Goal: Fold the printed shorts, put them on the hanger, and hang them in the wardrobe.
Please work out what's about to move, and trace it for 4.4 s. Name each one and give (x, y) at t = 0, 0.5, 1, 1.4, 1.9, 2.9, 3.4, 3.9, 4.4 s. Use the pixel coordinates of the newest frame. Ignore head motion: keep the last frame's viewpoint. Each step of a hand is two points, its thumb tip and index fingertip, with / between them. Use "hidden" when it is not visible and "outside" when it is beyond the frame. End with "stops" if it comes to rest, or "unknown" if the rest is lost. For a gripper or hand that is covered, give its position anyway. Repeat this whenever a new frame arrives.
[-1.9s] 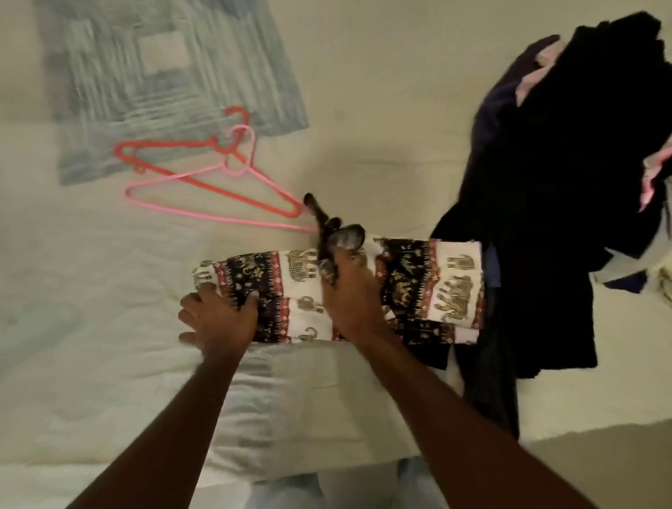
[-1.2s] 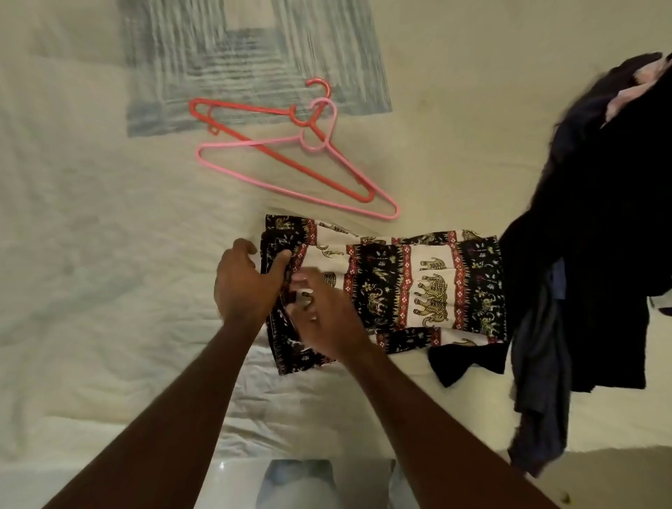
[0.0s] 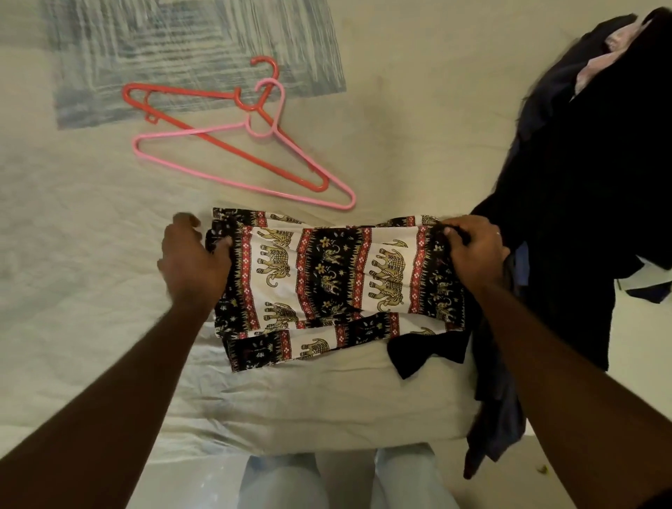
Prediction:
elephant-print shorts: (338, 285) (337, 282) (340, 292) (340, 288) (321, 277) (321, 277) (343, 289) (340, 287) (233, 282)
pink plastic hanger: (252, 155) (252, 155) (252, 155) (252, 155) (251, 157) (302, 156) (264, 211) (227, 259) (153, 279)
left hand: (227, 239)/(202, 229) (248, 317)/(240, 349) (245, 341)/(222, 347) (311, 283)/(294, 263) (245, 191)/(234, 187) (284, 131)/(277, 130) (237, 189)/(257, 192) (190, 251)/(208, 232) (106, 284)/(127, 269)
right hand: (448, 228)/(443, 220) (417, 315)/(418, 301) (423, 323)/(425, 313) (405, 252)/(404, 245) (307, 147)/(304, 145) (337, 127)/(332, 122) (435, 258)/(461, 260) (427, 254)/(426, 248) (154, 270)/(156, 261)

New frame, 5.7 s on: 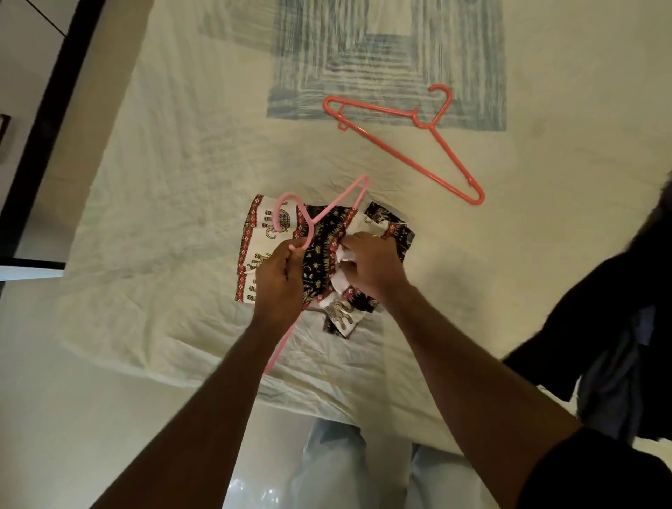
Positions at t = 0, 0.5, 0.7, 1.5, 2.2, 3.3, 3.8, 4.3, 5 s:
elephant-print shorts: (323, 257) (320, 258) (310, 264) outside hidden hidden hidden hidden hidden
pink plastic hanger: (318, 247) (305, 217) (282, 203) hidden hidden hidden hidden hidden hidden
left hand: (294, 247)/(306, 242) (266, 228)/(281, 225) (232, 212)/(255, 219) unknown
right hand: (343, 267)/(347, 250) (351, 218)/(361, 178) (341, 176)/(342, 172) unknown

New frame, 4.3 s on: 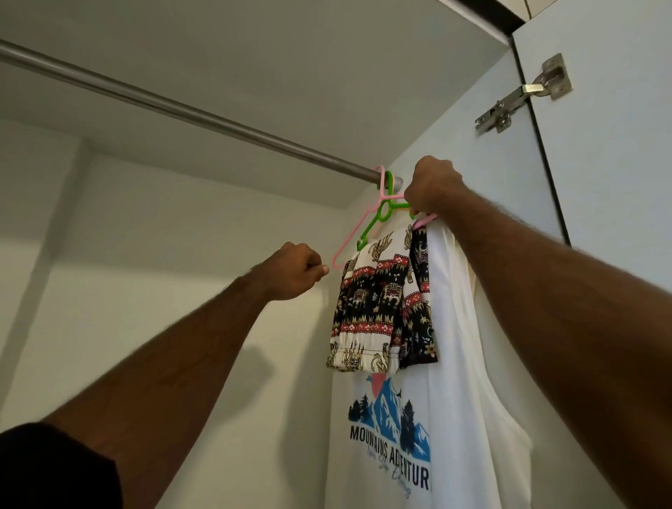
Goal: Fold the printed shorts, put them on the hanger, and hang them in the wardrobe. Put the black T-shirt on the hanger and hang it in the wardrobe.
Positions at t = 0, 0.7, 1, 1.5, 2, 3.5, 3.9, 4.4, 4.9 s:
pink plastic hanger: (382, 215) (380, 233) hidden hidden hidden hidden hidden hidden hidden
left hand: (325, 266)/(309, 284) (378, 349)/(365, 375) outside unknown
right hand: (409, 201)/(414, 188) (467, 276)/(467, 243) outside unknown

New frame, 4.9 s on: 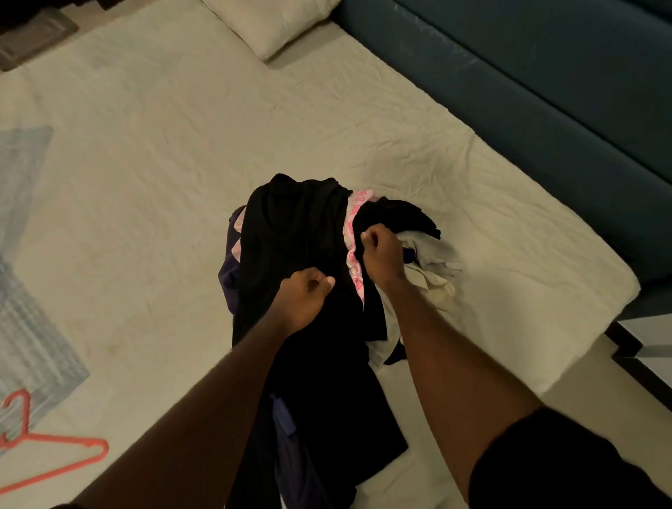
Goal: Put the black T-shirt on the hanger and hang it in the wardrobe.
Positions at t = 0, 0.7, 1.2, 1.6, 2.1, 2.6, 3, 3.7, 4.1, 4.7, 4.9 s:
red plastic hanger: (32, 457) (32, 457) (32, 457) (32, 457) (32, 457) (32, 457) (32, 457) (32, 457) (32, 457) (29, 465) outside
black printed T-shirt: (388, 220) (361, 360) (325, 416) (261, 490) outside outside outside outside outside outside outside
left hand: (330, 277)/(331, 288) (348, 419)/(350, 381) (304, 420)/(319, 393) outside outside outside outside outside outside outside outside
right hand: (367, 236)/(365, 242) (370, 358)/(371, 346) (328, 478)/(325, 444) outside outside outside outside outside outside (66, 463)/(70, 440) (15, 504)/outside

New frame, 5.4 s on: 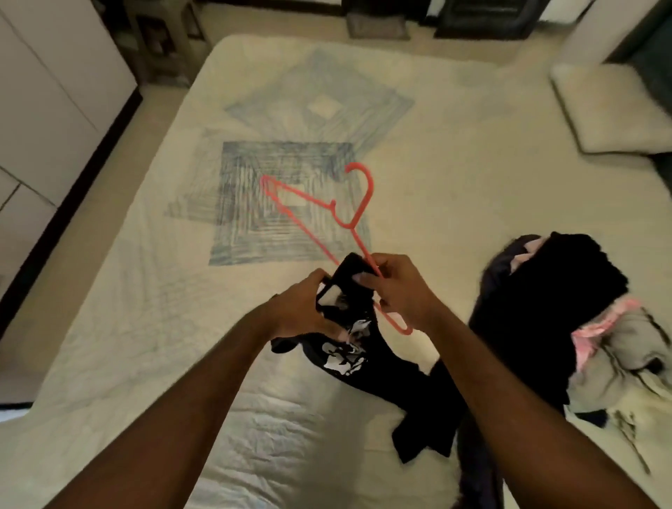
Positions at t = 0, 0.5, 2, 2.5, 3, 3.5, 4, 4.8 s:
red plastic hanger: (338, 239) outside outside outside outside (507, 209) outside (632, 233)
black printed T-shirt: (352, 341) (492, 305) (506, 337) (481, 321) (443, 298) (504, 234) (417, 336) (577, 408)
left hand: (340, 338)/(338, 296) (453, 216)/(438, 223) (559, 210)/(572, 239) (466, 187)/(454, 187) (508, 153)/(505, 183) outside (445, 194)/(464, 208) (586, 215)/(667, 202)
right hand: (358, 280)/(360, 281) outside outside outside outside (557, 237)/(537, 237) outside outside/(624, 284)

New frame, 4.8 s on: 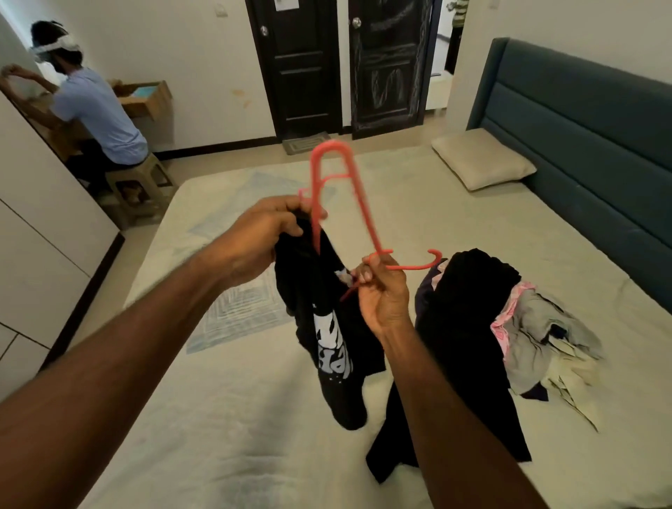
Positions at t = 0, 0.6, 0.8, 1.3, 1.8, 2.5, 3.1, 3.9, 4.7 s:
red plastic hanger: (349, 236) (429, 325) (429, 316) (377, 307) (120, 416) hidden hidden hidden hidden
black printed T-shirt: (331, 320) (380, 350) (394, 362) (373, 375) (156, 482) hidden hidden hidden hidden
left hand: (292, 234)/(322, 221) (317, 265)/(318, 272) (344, 285)/(347, 287) (289, 316)/(291, 319) outside unknown
right hand: (363, 256)/(362, 261) (434, 324)/(432, 327) (438, 310)/(439, 316) (383, 307)/(383, 297) (193, 346)/(173, 321) unknown

